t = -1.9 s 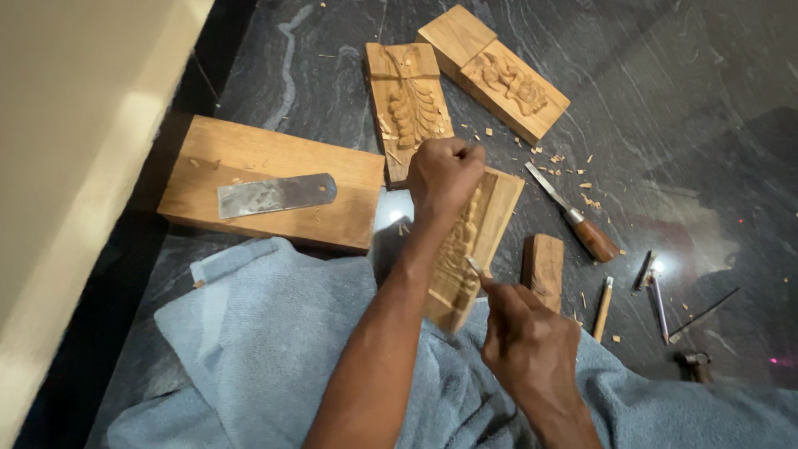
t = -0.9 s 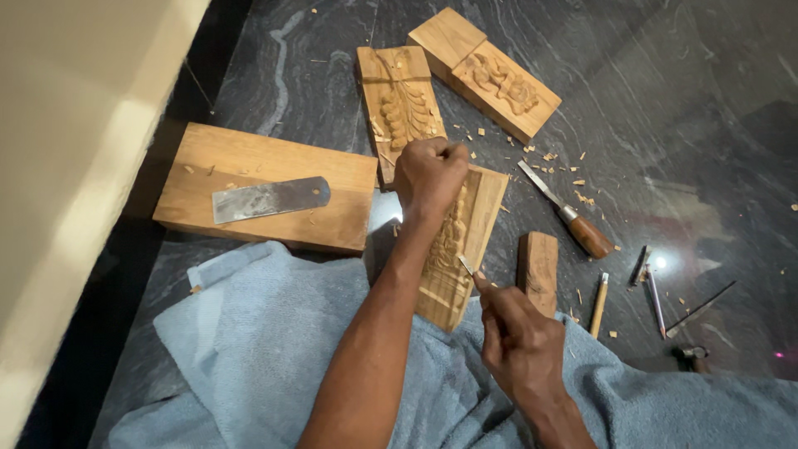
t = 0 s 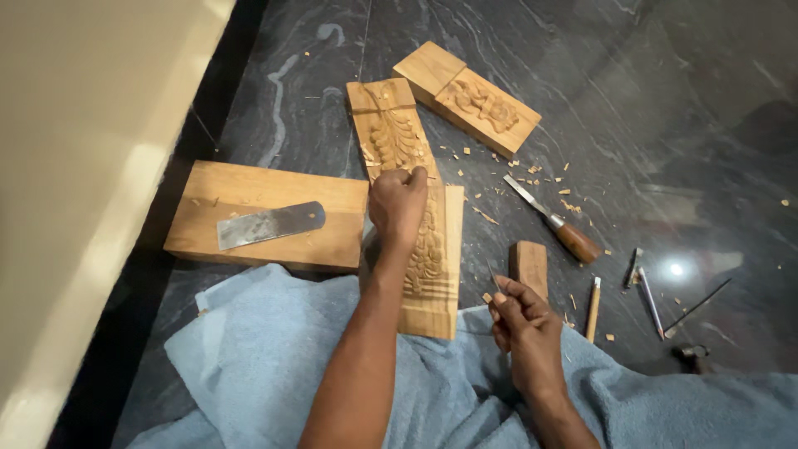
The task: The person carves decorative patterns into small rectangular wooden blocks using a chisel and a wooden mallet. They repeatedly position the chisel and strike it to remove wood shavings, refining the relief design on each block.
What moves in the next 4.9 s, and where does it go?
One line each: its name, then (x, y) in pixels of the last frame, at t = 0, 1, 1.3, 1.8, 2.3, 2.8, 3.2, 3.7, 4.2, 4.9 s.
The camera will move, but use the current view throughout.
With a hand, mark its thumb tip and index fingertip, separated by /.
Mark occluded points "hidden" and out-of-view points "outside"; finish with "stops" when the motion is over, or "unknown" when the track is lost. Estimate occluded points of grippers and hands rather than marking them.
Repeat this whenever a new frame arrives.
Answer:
wooden block with carved figure and ridged base: (426, 259) (427, 266) (460, 291) (473, 286) (431, 276) (411, 277) (417, 276) (422, 277) stops
thin metal carving chisel: (497, 286) (501, 277) (513, 278) (529, 282) (509, 256) (459, 269) (455, 272) (445, 274) stops
left hand: (416, 168)/(411, 190) (422, 173)/(416, 197) (472, 198)/(470, 213) (486, 342)/(438, 231) (438, 192)/(432, 206) (401, 192)/(402, 217) (403, 196)/(404, 215) (412, 190)/(409, 216) stops
right hand: (500, 294)/(495, 281) (503, 290)/(498, 276) (499, 288)/(503, 282) (504, 288)/(517, 279) (498, 251)/(499, 244) (460, 287)/(460, 268) (461, 286)/(456, 273) (453, 292)/(453, 275) (457, 295)/(453, 273) (459, 299)/(452, 273)

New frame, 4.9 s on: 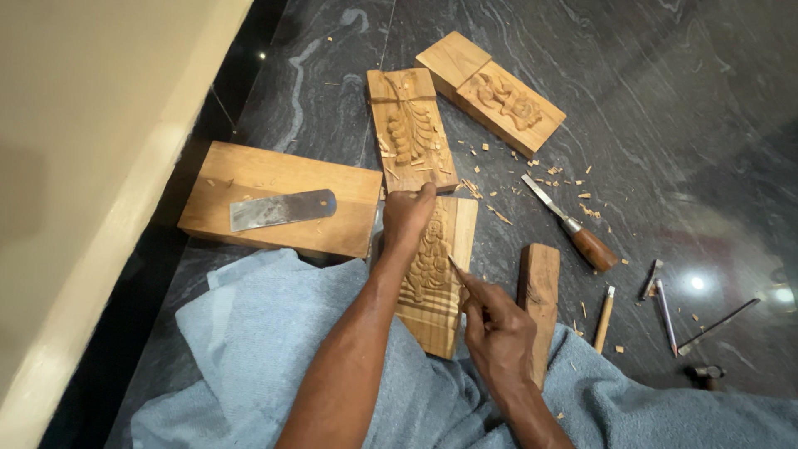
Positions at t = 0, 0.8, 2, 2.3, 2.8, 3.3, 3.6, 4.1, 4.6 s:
wooden block with carved figure and ridged base: (435, 274) (439, 282) (589, 247) (667, 242) (663, 264) (498, 235) (437, 247) (432, 244) (429, 244)
thin metal carving chisel: (461, 276) hidden (701, 280) outside outside (593, 247) (585, 257) (574, 273) (575, 280)
left hand: (430, 185)/(424, 210) (438, 189)/(435, 209) (494, 268)/(447, 217) (469, 255)/(418, 222) (495, 250)/(492, 230) (479, 367)/(473, 352) (436, 303)/(431, 277) (430, 289)/(432, 213) (559, 325)/(598, 277)
right hand: (470, 300)/(466, 273) (488, 284)/(496, 266) (648, 261)/(649, 270) (756, 269)/(749, 277) (772, 268)/(766, 274) (561, 242)/(567, 239) (504, 262)/(516, 266) (573, 274)/(568, 287) (562, 293)/(561, 269)

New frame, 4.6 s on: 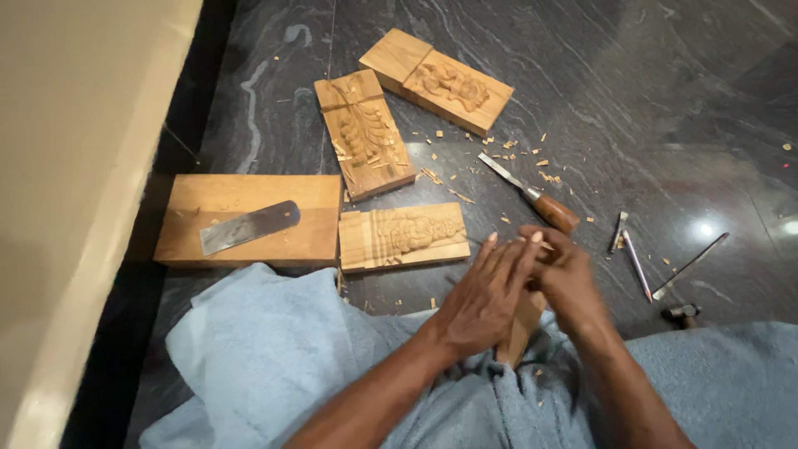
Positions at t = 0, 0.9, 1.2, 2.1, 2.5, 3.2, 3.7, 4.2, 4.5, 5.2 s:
thin metal carving chisel: (526, 242) (479, 240) (462, 240) (462, 238) stops
wooden mallet: (525, 314) (529, 297) (577, 279) (546, 267) (542, 267) (536, 271) (532, 269) (527, 269) (520, 276) (540, 272)
left hand: (516, 287)/(538, 234) (510, 249)/(519, 218) (491, 249)/(511, 222) (482, 242)/(498, 218) (481, 241)/(496, 217) (477, 240)/(496, 217) (480, 238)/(495, 216) (481, 238)/(494, 216) (486, 239)/(498, 219) (488, 236)/(500, 224)
right hand: (520, 257)/(519, 235) (512, 297)/(547, 284) (583, 269)/(571, 276) (516, 286)/(532, 274) (517, 288)/(531, 277) (513, 290)/(529, 274) (507, 294)/(524, 273) (504, 295)/(522, 270) (503, 302)/(517, 274) (519, 289)/(535, 281)

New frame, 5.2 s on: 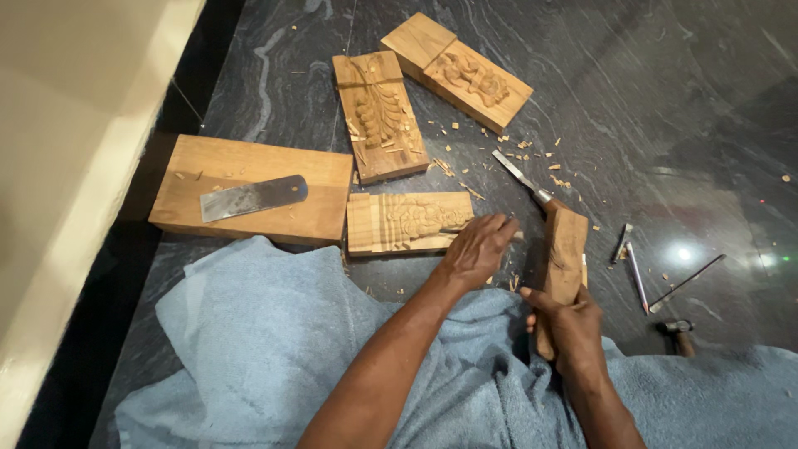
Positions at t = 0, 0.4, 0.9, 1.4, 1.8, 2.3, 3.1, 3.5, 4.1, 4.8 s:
wooden mallet: (560, 279) (550, 281) (539, 281) (541, 278) (540, 280) (545, 273) (539, 271) (546, 268) (567, 266) (552, 265)
right hand: (528, 294)/(542, 287) (518, 297)/(536, 283) (510, 302)/(524, 283) (512, 295)/(532, 280) (509, 304)/(526, 281) (511, 294)/(534, 273) (507, 298)/(525, 278) (511, 294)/(534, 275) (528, 279)/(552, 274) (515, 289)/(541, 275)

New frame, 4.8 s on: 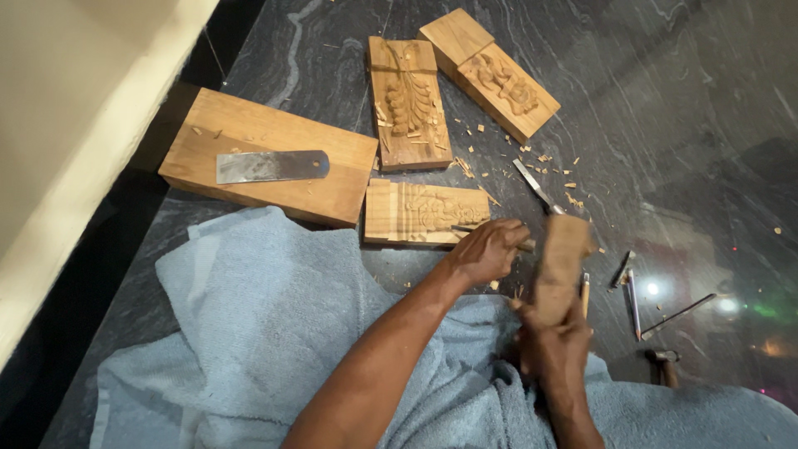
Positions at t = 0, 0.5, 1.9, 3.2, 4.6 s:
right hand: (518, 305)/(543, 295) (533, 299)/(554, 293) (517, 300)/(539, 285) (531, 298)/(564, 276) (524, 299)/(538, 285)

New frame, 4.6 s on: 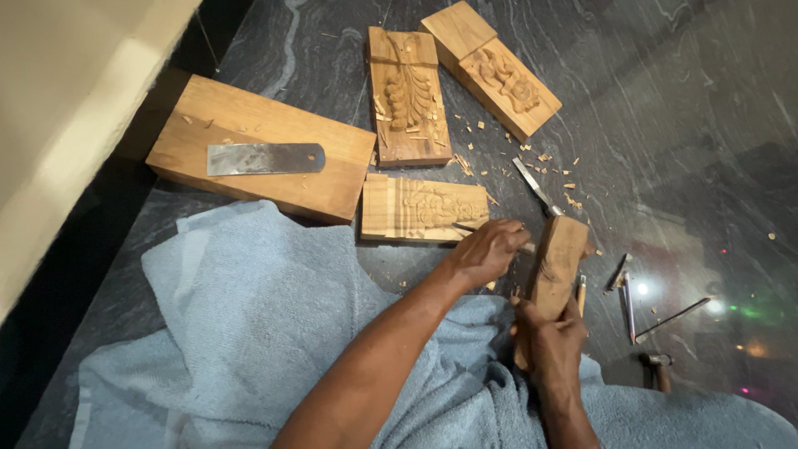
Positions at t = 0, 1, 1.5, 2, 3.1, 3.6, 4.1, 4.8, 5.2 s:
right hand: (523, 302)/(538, 287) (526, 303)/(533, 290) (514, 305)/(524, 289) (524, 304)/(540, 291) (519, 309)/(534, 291) (529, 305)/(546, 289) (517, 301)/(541, 280) (524, 299)/(557, 273) (530, 301)/(558, 277)

